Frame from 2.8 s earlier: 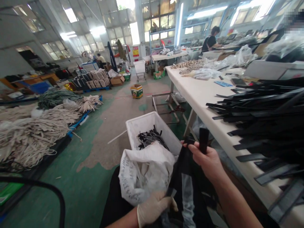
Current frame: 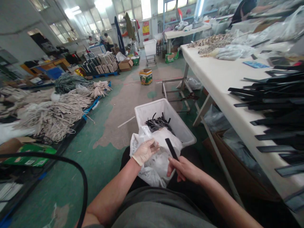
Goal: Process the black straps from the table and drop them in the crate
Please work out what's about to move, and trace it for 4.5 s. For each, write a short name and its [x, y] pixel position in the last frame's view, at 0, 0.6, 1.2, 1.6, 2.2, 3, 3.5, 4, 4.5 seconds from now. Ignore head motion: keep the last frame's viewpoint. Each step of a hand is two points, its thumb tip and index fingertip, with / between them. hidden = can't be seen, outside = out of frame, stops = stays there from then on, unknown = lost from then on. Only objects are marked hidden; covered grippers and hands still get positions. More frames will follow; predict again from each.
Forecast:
black strap: [172, 151] [168, 156] [165, 149] [163, 129] [169, 152] [164, 155] [166, 160] [164, 151] [163, 185]
clear plastic sleeve: [146, 136] [150, 135] [150, 132] [138, 90] [159, 134] [154, 140] [155, 141] [159, 144] [161, 178]
left hand: [154, 140]/[154, 141] [158, 138]/[158, 140] [160, 141]/[161, 142] [155, 109]/[157, 110] [161, 141]/[163, 143] [159, 144]/[163, 146] [157, 143]/[160, 144] [167, 155]/[173, 159] [155, 139]/[158, 141]
right hand: [168, 156]/[168, 175] [164, 162]/[165, 179] [172, 153]/[169, 143] [170, 148]/[167, 153] [172, 157]/[169, 150] [173, 173]/[168, 165] [179, 182]/[167, 176] [174, 161]/[166, 162] [207, 191]/[200, 203]

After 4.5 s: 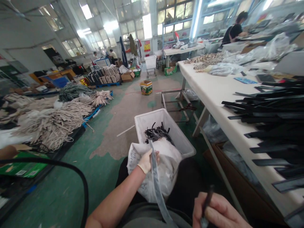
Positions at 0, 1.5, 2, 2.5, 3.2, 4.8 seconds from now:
black strap: [161, 199] [169, 181] [180, 156] hidden hidden hidden
white woven sack: [153, 170] [153, 170] [153, 170] [153, 170] [153, 170] [163, 161]
clear plastic sleeve: [159, 193] [164, 190] [167, 149] hidden hidden hidden
left hand: [153, 149]/[157, 152] [168, 172]/[173, 183] [157, 120]/[158, 121] [162, 170]/[157, 167] [157, 164]/[156, 167] unknown
right hand: [203, 206]/[196, 219] [192, 153]/[185, 151] [223, 159]/[221, 156] [188, 164]/[186, 160] [187, 175]/[184, 172] [171, 145]/[166, 151]

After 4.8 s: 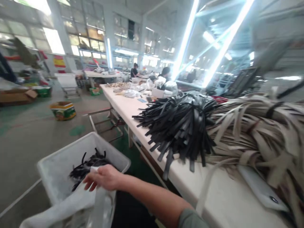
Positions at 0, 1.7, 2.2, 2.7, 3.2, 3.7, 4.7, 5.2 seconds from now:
black strap: hidden hidden [72, 201] [74, 226] [81, 227] [86, 218] [84, 205] [87, 210]
bunch of black straps: hidden [137, 132] [80, 200] [83, 201] [97, 198] [98, 194] [99, 187] [97, 187]
white woven sack: [78, 206] outside stops
clear plastic sleeve: hidden hidden outside outside [54, 226] [69, 217] [56, 190] [62, 196]
right hand: [89, 176]/[83, 188] [147, 138]/[148, 138] [73, 201]/[68, 221] [79, 224]/outside [95, 227]/outside [94, 219]/[102, 225] [96, 209]/[102, 220] [96, 207]/[101, 217]

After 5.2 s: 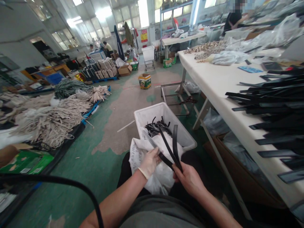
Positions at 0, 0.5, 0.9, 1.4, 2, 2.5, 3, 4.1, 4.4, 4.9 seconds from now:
black strap: [166, 161] [145, 148] [146, 172] [153, 173] [151, 173] [152, 172] [152, 174] [176, 173] [177, 165] hidden
bunch of black straps: [175, 151] [167, 150] [154, 158] [156, 157] [148, 208] [179, 144] [189, 136] [230, 128] [249, 147] [199, 136]
clear plastic sleeve: [152, 141] [122, 125] [125, 163] [134, 161] [139, 157] [148, 169] [160, 192] [166, 187] [165, 161] hidden
left hand: [158, 147]/[158, 149] [138, 139]/[139, 140] [134, 166]/[136, 166] [144, 165]/[145, 165] [144, 160]/[147, 160] [137, 154]/[144, 156] [153, 152]/[155, 153] [169, 174]/[175, 187] [163, 138]/[163, 141] [166, 142]/[160, 144]
right hand: [173, 164]/[176, 174] [165, 164]/[167, 172] [157, 174]/[161, 180] [159, 174]/[162, 180] [166, 183]/[156, 183] [170, 167]/[168, 168] [180, 151]/[172, 149] [201, 146]/[203, 153] [218, 152]/[216, 152] [193, 145]/[191, 142]

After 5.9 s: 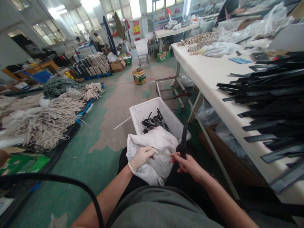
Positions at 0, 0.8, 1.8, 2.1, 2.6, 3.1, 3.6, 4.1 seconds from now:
bunch of black straps: [184, 142] [162, 140] [165, 129] [169, 123] [168, 122] [168, 144] [163, 155] [162, 153]
clear plastic sleeve: hidden [135, 123] [155, 147] [160, 149] [161, 154] [153, 152] [149, 144] [152, 144]
left hand: [155, 150]/[156, 155] [141, 127]/[141, 120] [160, 149]/[162, 149] [155, 156]/[159, 155] [160, 164]/[160, 169] [143, 142]/[145, 145] [147, 139]/[149, 141] [156, 146]/[157, 149]
right hand: [173, 154]/[170, 156] [158, 161]/[157, 164] [156, 142]/[158, 145] [160, 136]/[161, 139] [160, 134]/[160, 137] [171, 152]/[165, 154] [169, 167]/[169, 177] [165, 160]/[165, 169]

